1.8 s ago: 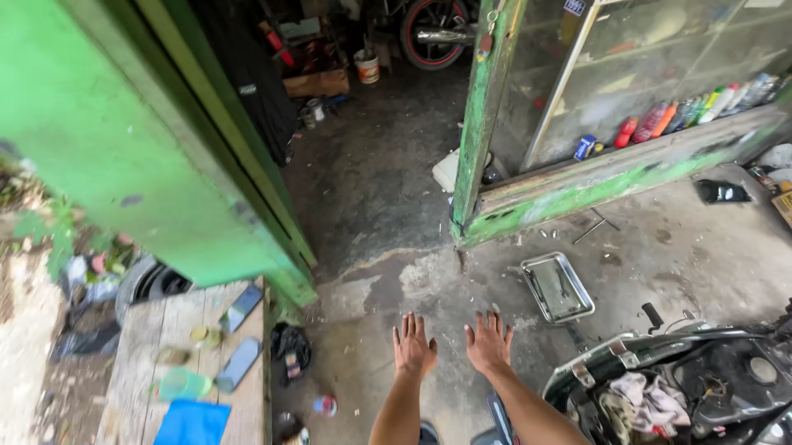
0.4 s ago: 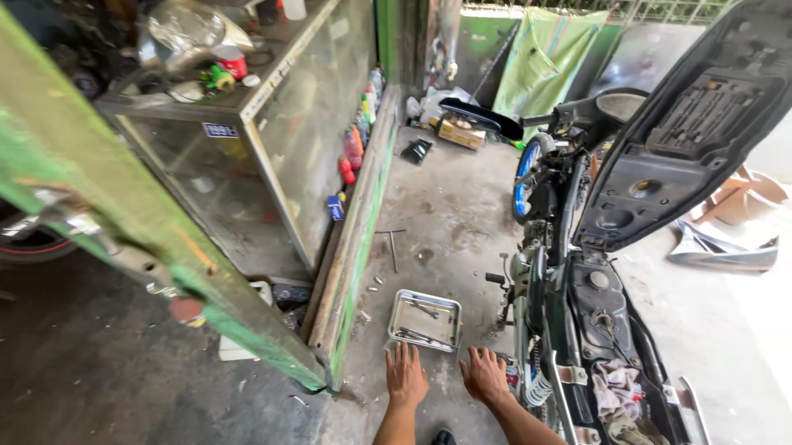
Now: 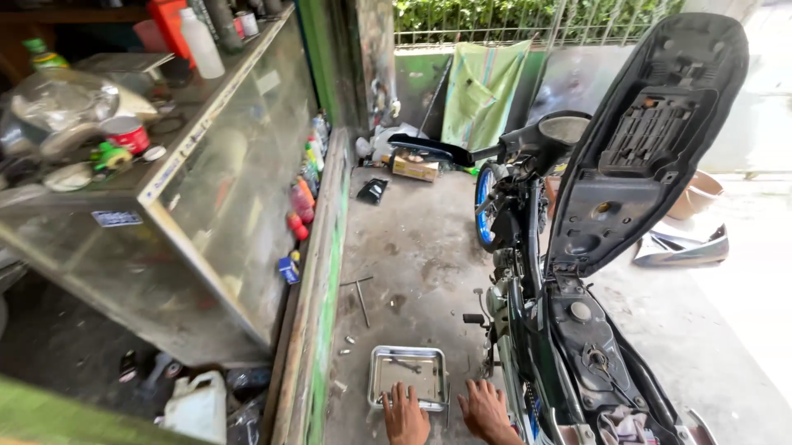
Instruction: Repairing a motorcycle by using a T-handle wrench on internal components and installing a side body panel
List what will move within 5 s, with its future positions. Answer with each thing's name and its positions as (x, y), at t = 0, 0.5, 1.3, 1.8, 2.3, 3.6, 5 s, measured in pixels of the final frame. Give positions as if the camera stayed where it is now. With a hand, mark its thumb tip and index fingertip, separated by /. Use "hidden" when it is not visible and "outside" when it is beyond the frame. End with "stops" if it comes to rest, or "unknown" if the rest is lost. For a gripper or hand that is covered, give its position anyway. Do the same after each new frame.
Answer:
black T-handle wrench: (428, 402) (428, 402) (428, 402) (409, 393) (407, 380) (414, 361) outside
left hand: (421, 410)/(411, 390) (424, 385)/(414, 365) (407, 395)/(399, 380) (388, 401)/(384, 385) (392, 396)/(390, 379) (381, 382)/(376, 370) outside
right hand: (459, 397)/(469, 382) (454, 376)/(464, 365) (434, 386)/(442, 381) (432, 404)/(428, 399) (427, 394)/(426, 394) (433, 390)/(430, 388) outside

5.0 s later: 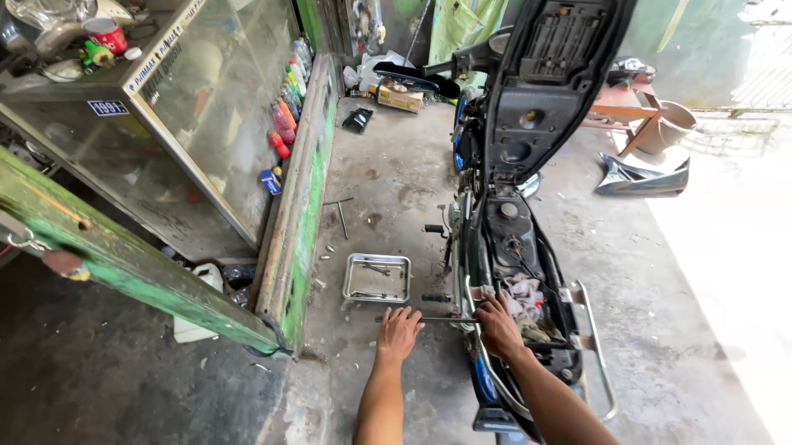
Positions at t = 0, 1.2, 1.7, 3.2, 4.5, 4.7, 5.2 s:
black T-handle wrench: (448, 320) (570, 337) (600, 332) (724, 198) (621, 203) (617, 213) (614, 240)
left hand: (422, 323)/(419, 317) (535, 343)/(521, 337) (563, 338)/(549, 335) (702, 202)/(684, 200) (601, 220)/(591, 222) (595, 231)/(583, 232) (580, 255)/(567, 253)
right hand: (486, 330)/(476, 319) (587, 334)/(581, 325) (605, 333)/(599, 327) (738, 207)/(730, 204) (634, 196)/(623, 199) (631, 207)/(617, 207) (676, 250)/(621, 234)

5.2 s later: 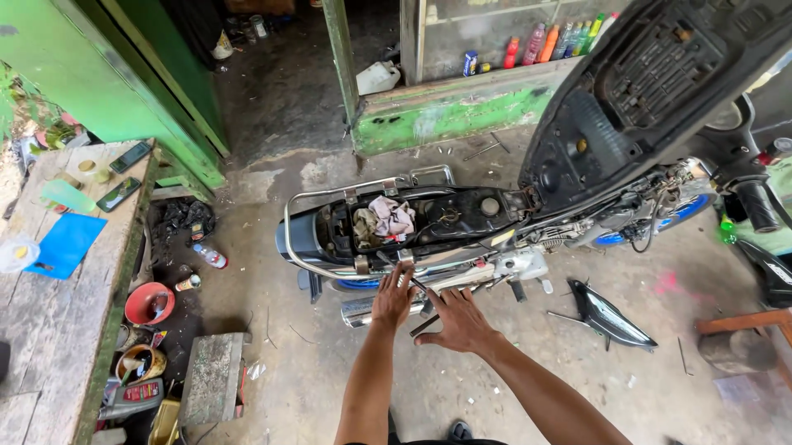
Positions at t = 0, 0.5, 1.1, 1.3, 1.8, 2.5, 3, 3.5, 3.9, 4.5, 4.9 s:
black T-handle wrench: (422, 289) (429, 285) (419, 258) (406, 232) (408, 208) (389, 190) (401, 199) (412, 204) (421, 206) stops
left hand: (418, 287)/(412, 267) (427, 284)/(426, 271) (416, 260)/(419, 243) (365, 211)/(372, 207) (407, 208)/(395, 205) (385, 179)/(374, 183) (386, 187)/(365, 185) (397, 192)/(374, 193) (410, 189)/(390, 190) (423, 186)/(405, 185) (420, 189)/(406, 188)
right hand: (411, 343)/(427, 291) (437, 296)/(435, 285) (441, 261)/(435, 244) (431, 232)/(423, 218) (411, 201)/(415, 189) (396, 194)/(402, 190) (404, 201)/(411, 202) (414, 217)/(420, 212) (423, 207)/(431, 213) (432, 196)/(439, 210) (433, 209)/(443, 213)

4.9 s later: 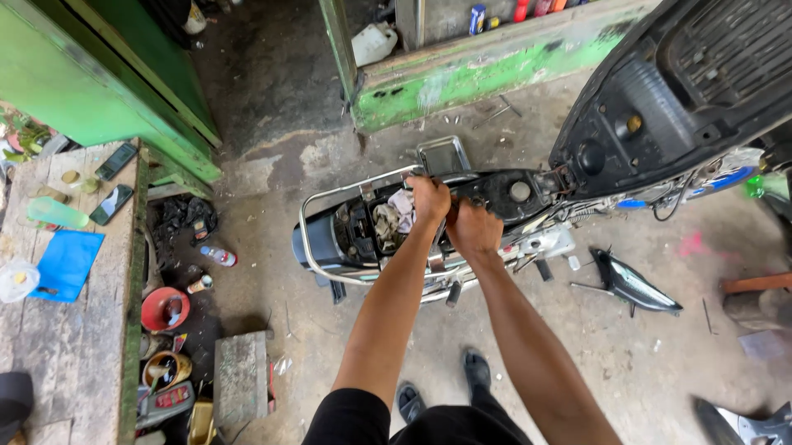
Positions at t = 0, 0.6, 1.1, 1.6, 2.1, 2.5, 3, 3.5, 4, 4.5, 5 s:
black T-handle wrench: (445, 201) (360, 175) (322, 180) (320, 173) (324, 171) (318, 171) (320, 177) (340, 175) (340, 152) (340, 166) (334, 175)
left hand: (437, 180)/(419, 177) (339, 157)/(342, 165) (296, 167)/(299, 175) (293, 164)/(297, 175) (310, 174)/(315, 191) (301, 169)/(304, 184) (300, 163)/(288, 165) (335, 145)/(318, 152) (380, 188)/(337, 153) (361, 192)/(331, 155) (320, 200)/(334, 155)
right hand: (454, 212)/(464, 215) (372, 188)/(385, 191) (330, 187)/(341, 182) (328, 176)/(342, 173) (326, 169)/(325, 151) (317, 170)/(326, 149) (323, 178)/(333, 165) (348, 174)/(348, 172) (352, 157)/(338, 150) (335, 156)/(325, 152) (338, 166)/(349, 152)

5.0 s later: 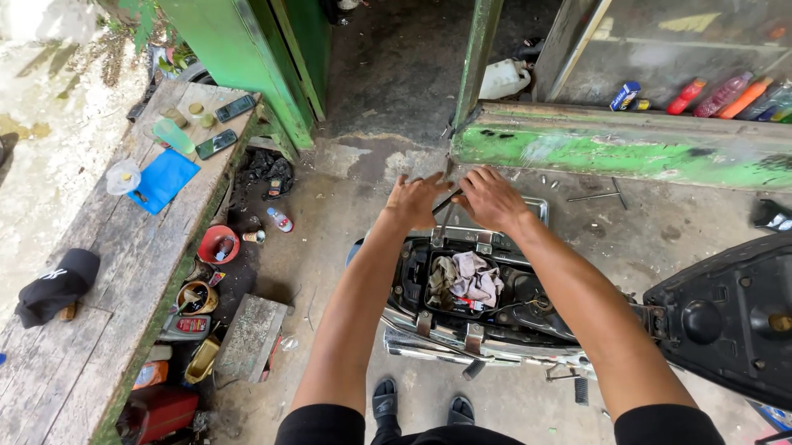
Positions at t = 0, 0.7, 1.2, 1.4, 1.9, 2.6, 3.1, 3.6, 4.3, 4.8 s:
black T-handle wrench: (447, 203) (442, 200) (455, 200) (463, 202) (460, 205) (450, 211) (445, 205) (450, 205) (459, 206) (447, 206)
left hand: (426, 220)/(453, 184) (419, 187)/(411, 156) (452, 173)/(437, 183) (463, 186)/(428, 186) (473, 191)/(450, 183) (452, 194)/(462, 219) (440, 207)/(455, 212) (444, 205)/(454, 229) (461, 231)/(450, 222) (441, 224)/(443, 221)
right hand: (455, 195)/(467, 185) (442, 203)/(463, 217) (451, 204)/(466, 216) (456, 207)/(464, 220) (466, 209)/(470, 218) (435, 189)/(422, 177) (428, 188)/(429, 181) (426, 173)/(442, 185) (455, 164)/(459, 175) (437, 191)/(456, 191)

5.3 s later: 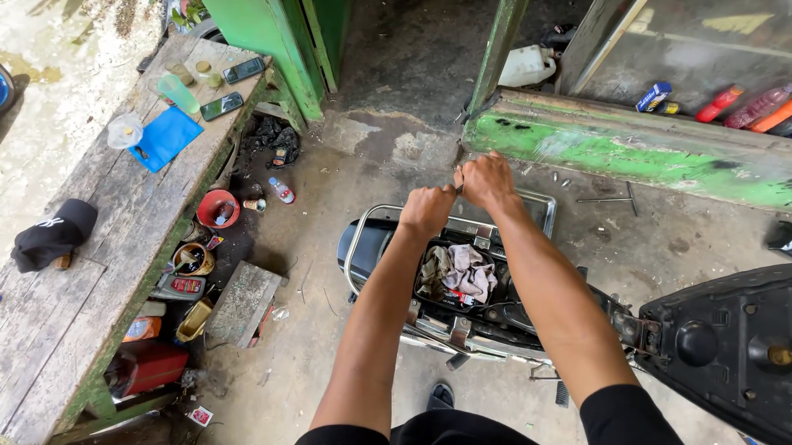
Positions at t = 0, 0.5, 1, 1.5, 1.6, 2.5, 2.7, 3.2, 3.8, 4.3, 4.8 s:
black T-handle wrench: (455, 193) (456, 208) (458, 215) (445, 206) (452, 206) (506, 217) (513, 223) (508, 220) (511, 216) (490, 216) (488, 201)
left hand: (438, 202)/(443, 196) (430, 200)/(445, 189) (439, 201)/(447, 193) (419, 199)/(421, 154) (395, 209)/(389, 181) (356, 238)/(351, 245) (356, 237)/(351, 245) (355, 240)/(350, 243) (350, 243)/(347, 236) (434, 260)/(438, 244) (448, 258)/(448, 240)
right hand: (457, 173)/(474, 182) (470, 212)/(481, 215) (462, 225)/(481, 230) (445, 210)/(455, 216) (452, 208)/(463, 215) (509, 220)/(518, 229) (517, 225)/(524, 234) (510, 221)/(520, 230) (513, 217)/(516, 220) (485, 216)/(505, 207) (485, 197)/(506, 201)

